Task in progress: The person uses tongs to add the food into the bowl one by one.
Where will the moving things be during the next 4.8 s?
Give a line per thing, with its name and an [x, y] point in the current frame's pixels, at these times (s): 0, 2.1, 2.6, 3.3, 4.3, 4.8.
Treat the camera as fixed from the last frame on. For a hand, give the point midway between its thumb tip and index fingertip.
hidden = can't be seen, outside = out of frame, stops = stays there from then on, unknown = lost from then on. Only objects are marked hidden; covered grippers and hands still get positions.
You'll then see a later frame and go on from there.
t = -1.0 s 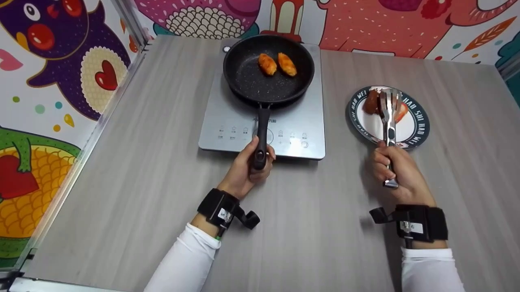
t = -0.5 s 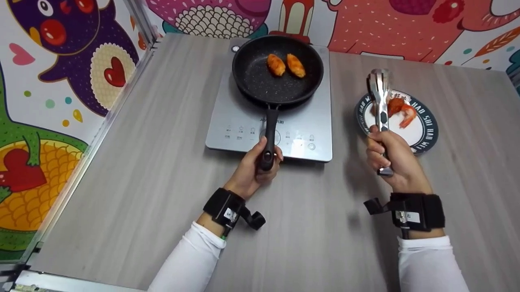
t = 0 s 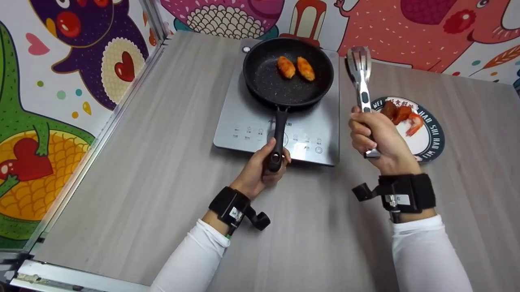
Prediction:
metal tongs: [362, 93] hidden [286, 76] [299, 69] [351, 99] [369, 126]
dark red sausage: [358, 58] hidden [271, 67] stops

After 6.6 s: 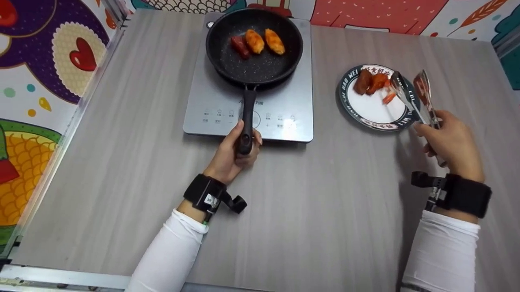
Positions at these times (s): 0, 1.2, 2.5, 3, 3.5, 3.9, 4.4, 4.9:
metal tongs: [422, 109] [404, 112] [416, 102] [396, 90] [349, 81] [315, 82] [288, 85] [278, 83]
orange and white shrimp: [391, 92] [391, 92] [398, 76] [374, 47] [323, 41] [287, 44] [254, 56] [245, 56]
right hand: [419, 121] [411, 124] [417, 114] [392, 99] [346, 92] [315, 92] [289, 95] [279, 96]

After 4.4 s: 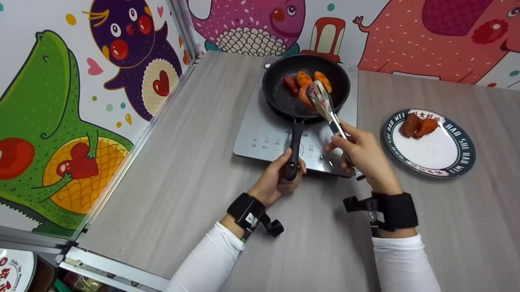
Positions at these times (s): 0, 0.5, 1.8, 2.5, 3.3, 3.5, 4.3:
metal tongs: [333, 122] [323, 119] [303, 108] [302, 110] [315, 116] [319, 119] [327, 139]
orange and white shrimp: [305, 94] [297, 93] [280, 95] [279, 101] [284, 99] stops
right hand: [333, 131] [323, 130] [304, 115] [302, 117] [318, 126] [324, 132] [336, 158]

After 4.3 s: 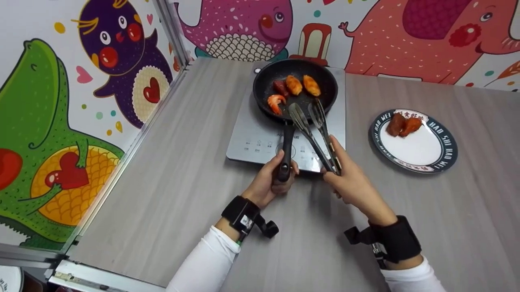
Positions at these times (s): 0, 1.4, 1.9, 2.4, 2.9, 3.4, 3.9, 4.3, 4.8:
metal tongs: [318, 140] [366, 126] [399, 136] [410, 143] [409, 146] [404, 144] [401, 142] [410, 143] [414, 142]
brown pork belly piece: [396, 124] [396, 124] [396, 124] [396, 124] [396, 124] [398, 124] [393, 117] [395, 114] [391, 113]
right hand: [328, 158] [368, 140] [398, 146] [412, 154] [413, 154] [405, 154] [402, 151] [410, 151] [413, 150]

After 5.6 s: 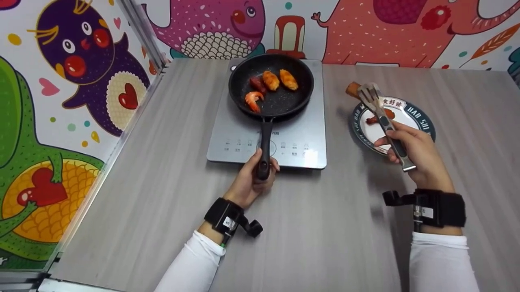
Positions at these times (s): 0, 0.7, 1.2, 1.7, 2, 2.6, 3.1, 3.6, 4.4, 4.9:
metal tongs: [384, 122] [348, 121] [326, 124] [317, 123] [311, 116] [305, 104] [299, 102] [296, 100] [302, 109] [305, 116]
brown pork belly piece: [355, 90] [309, 85] [290, 92] [280, 100] [271, 101] [264, 103] stops
right hand: [384, 129] [351, 129] [327, 130] [321, 130] [312, 122] [303, 109] [299, 106] [300, 106] [307, 116] [316, 129]

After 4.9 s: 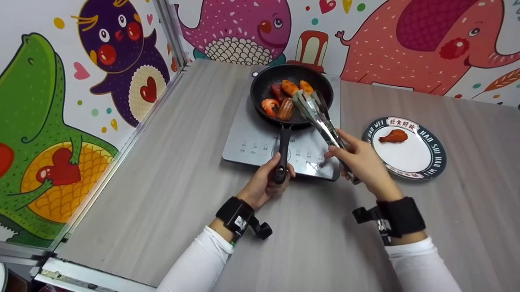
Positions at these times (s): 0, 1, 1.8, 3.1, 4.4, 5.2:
metal tongs: [323, 127] [375, 131] [416, 151] [399, 151] [402, 134] [352, 115]
red-brown chicken drumstick: [395, 136] [395, 136] [395, 136] [392, 134] [387, 113] [335, 92]
right hand: [333, 141] [379, 147] [427, 158] [399, 159] [400, 144] [352, 125]

